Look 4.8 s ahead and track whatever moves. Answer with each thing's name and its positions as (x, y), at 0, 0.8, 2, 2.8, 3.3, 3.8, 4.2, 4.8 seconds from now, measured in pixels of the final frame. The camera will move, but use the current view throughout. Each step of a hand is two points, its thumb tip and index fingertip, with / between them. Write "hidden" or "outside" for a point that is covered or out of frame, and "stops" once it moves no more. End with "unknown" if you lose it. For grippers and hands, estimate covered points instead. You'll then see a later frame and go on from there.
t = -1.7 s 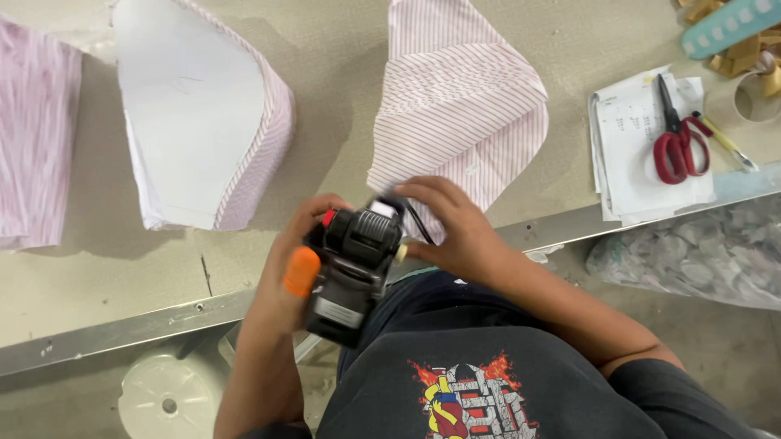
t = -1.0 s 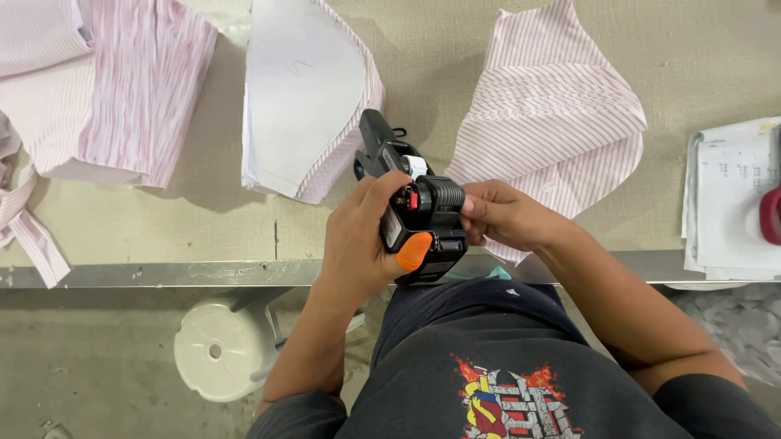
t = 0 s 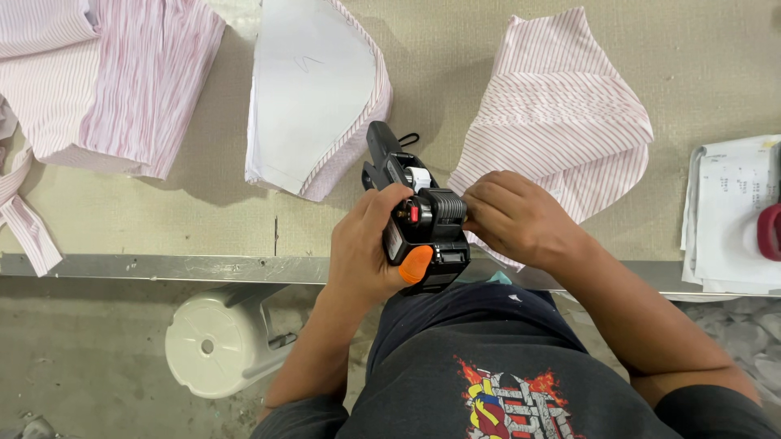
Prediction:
black label gun: (422, 219) (427, 227) (585, 225) (674, 241) (668, 243) (673, 238) (585, 225) (678, 232)
teal label backing strip: (498, 278) (498, 278) (494, 264) (534, 265) (531, 267) (548, 255) (523, 272) (531, 265)
left hand: (436, 254)/(413, 191) (427, 248)/(412, 192) (462, 146)/(458, 133) (494, 200)/(492, 183) (489, 186)/(491, 173) (520, 246)/(498, 240) (517, 245)/(502, 240) (474, 152)/(467, 152)
right hand: (458, 219)/(463, 207) (461, 224)/(464, 205) (580, 282)/(609, 290) (612, 280)/(627, 283) (615, 287)/(635, 286) (608, 288)/(615, 265) (574, 285)/(603, 268) (600, 281)/(615, 262)

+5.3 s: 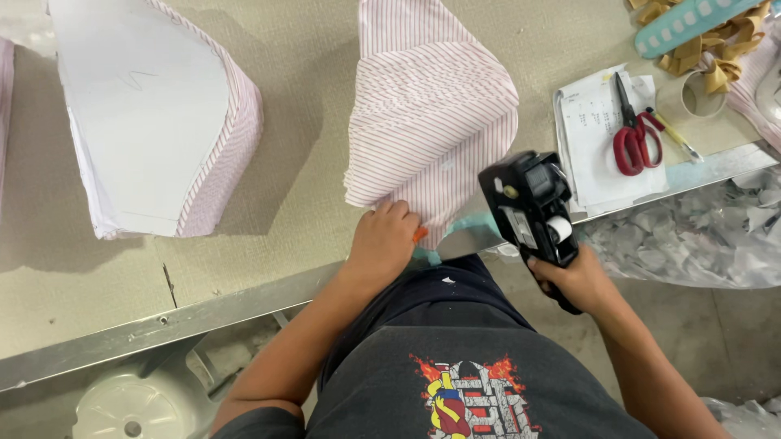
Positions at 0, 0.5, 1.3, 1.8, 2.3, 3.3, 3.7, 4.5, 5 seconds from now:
black label gun: (532, 213) (506, 211) (522, 212) (521, 206) (504, 213) (551, 221) (566, 181) (535, 188) (564, 185)
teal label backing strip: (449, 234) (431, 255) (446, 244) (446, 240) (447, 240) (486, 229) (420, 245) (493, 263) (537, 250)
left hand: (417, 231)/(408, 228) (426, 234)/(416, 229) (413, 218)/(406, 217) (414, 224)/(410, 223) (417, 219)/(409, 209) (465, 232)/(467, 222) (504, 226)/(509, 209) (424, 226)/(415, 227) (391, 204)/(395, 194)
right hand: (527, 267)/(538, 279) (507, 262)/(526, 263) (523, 268)/(537, 273) (516, 262)/(529, 269) (511, 269)/(533, 269) (532, 268)/(529, 271) (538, 259)/(554, 244) (547, 241)/(558, 233) (563, 237)/(578, 239)

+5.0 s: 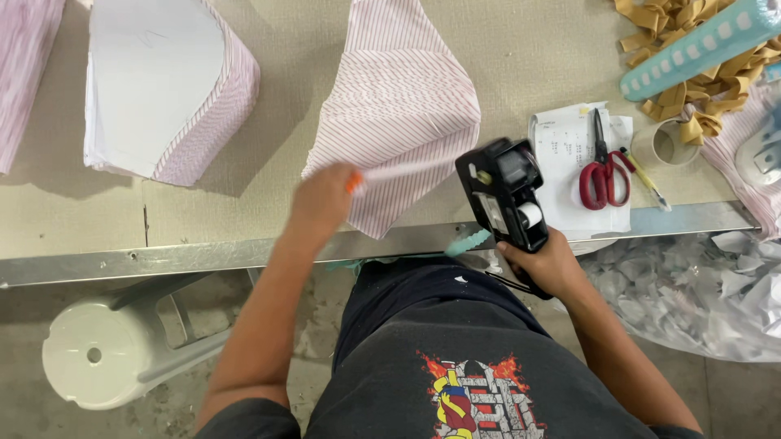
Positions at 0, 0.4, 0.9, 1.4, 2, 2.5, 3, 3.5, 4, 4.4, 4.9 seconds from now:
black label gun: (506, 198) (427, 192) (510, 213) (531, 205) (549, 194) (593, 199) (663, 218) (601, 234) (670, 245) (655, 239) (570, 233)
teal label backing strip: (454, 246) (389, 258) (429, 256) (457, 254) (456, 243) (402, 269) (386, 282) (386, 274) stops
left hand: (347, 188)/(353, 179) (326, 129)/(323, 127) (380, 213)/(375, 207) (394, 186)/(395, 168) (470, 212)/(469, 188) (515, 231)/(518, 231) (365, 296)/(362, 297) (496, 270)/(488, 242) (648, 250)/(597, 187) (619, 261)/(572, 231) (561, 236)/(534, 188)
right hand: (496, 247)/(512, 252) (442, 240)/(466, 232) (497, 260)/(507, 264) (511, 243)/(512, 242) (531, 252)/(514, 237) (574, 251)/(544, 236) (662, 289)/(619, 278) (621, 301)/(581, 293) (609, 300)/(574, 275) (618, 280)/(580, 266) (566, 288)/(563, 244)

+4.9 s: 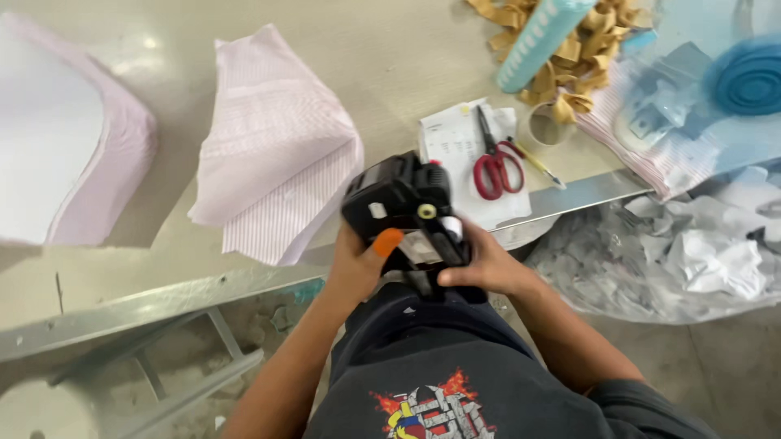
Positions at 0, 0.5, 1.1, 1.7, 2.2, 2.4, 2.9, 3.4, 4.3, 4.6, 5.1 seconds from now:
black label gun: (406, 219) (441, 214) (416, 191) (379, 213) stops
small white sticker scraps: hidden hidden hidden (402, 228) (418, 233) (426, 239) (440, 262) (436, 250) (457, 250) (442, 227) (443, 216)
left hand: (399, 224)/(380, 183) (422, 198)/(399, 174) (405, 173)/(371, 167) (348, 133)/(410, 112) (367, 133)/(430, 118) (380, 134)/(442, 119) (377, 136)/(432, 122) (396, 144)/(446, 131) (399, 133)/(461, 123) (390, 132)/(432, 126) (369, 147)/(401, 144)
right hand: (435, 274)/(438, 232) (466, 237)/(449, 211) (532, 129)/(555, 111) (401, 227)/(406, 216) (417, 233)/(428, 221) (428, 230)/(428, 238) (447, 254)/(447, 256) (438, 246)/(441, 234) (456, 259)/(468, 249) (446, 228)/(449, 222) (442, 219)/(440, 221)

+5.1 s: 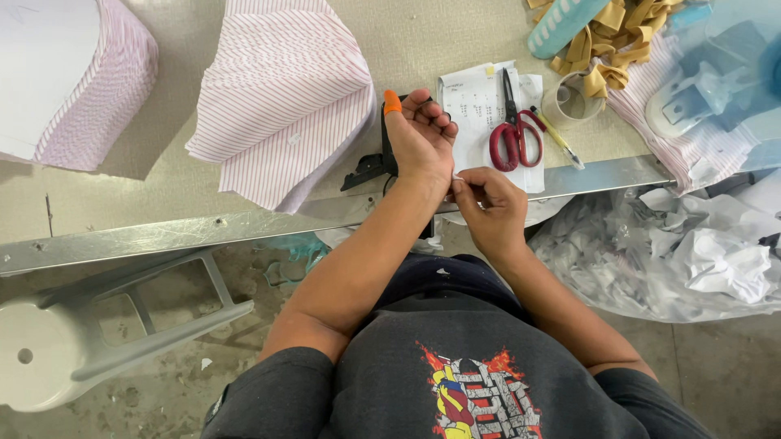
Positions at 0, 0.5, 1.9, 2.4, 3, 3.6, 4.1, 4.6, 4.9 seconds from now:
tall teal stack of label rolls: (565, 22) (565, 22) (565, 22) (565, 22) (565, 22) (565, 22) (582, 1) (550, 7) (452, 6)
small white sticker scraps: (458, 177) (446, 177) (443, 179) (493, 171) hidden hidden hidden hidden hidden
left hand: (387, 95)/(422, 95) (375, 92)/(411, 90) (378, 87)/(410, 87) (409, 102)/(435, 104) (371, 177)/(383, 176) (388, 183)/(403, 183) (587, 38)/(597, 9) outside outside
right hand: (457, 180)/(454, 182) (453, 179)/(449, 178) (453, 183)/(450, 188) (498, 178)/(494, 180) outside/(772, 227) (683, 245)/(693, 251) (688, 257)/(699, 264) (730, 250)/(731, 250) (562, 160)/(564, 156)

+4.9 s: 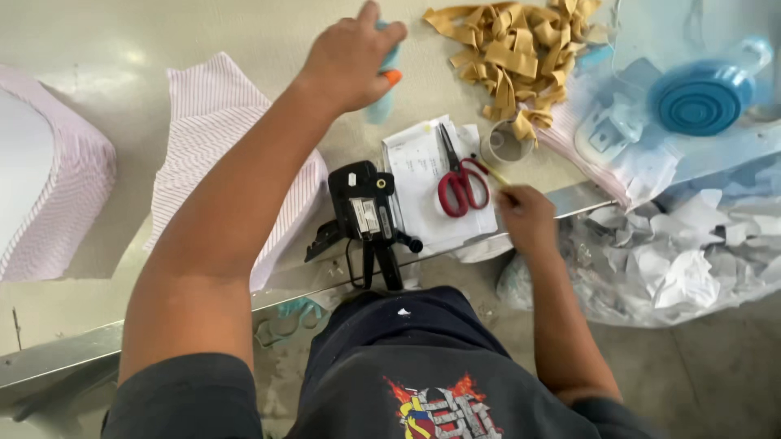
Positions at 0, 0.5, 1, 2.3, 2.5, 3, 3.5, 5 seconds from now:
red-handled scissors: (458, 174) (462, 176) (367, 169) (469, 205) (451, 201) stops
tall teal stack of label rolls: (382, 76) (373, 98) (369, 105) (385, 100) (383, 97) (382, 90) (387, 85) (395, 93)
left hand: (398, 79)/(399, 38) (353, 69)/(366, 39) (345, 73)/(355, 57) (380, 90)/(363, 76) (368, 90)/(362, 79) (376, 101)/(351, 60) (370, 99)/(353, 58) (381, 103)/(342, 49)
right hand: (503, 201)/(505, 196) (459, 194)/(469, 192) (403, 169)/(353, 193) (464, 222)/(482, 215) (443, 173)/(455, 158) (345, 85)/(356, 79) (354, 71)/(361, 68) (362, 66)/(365, 50)

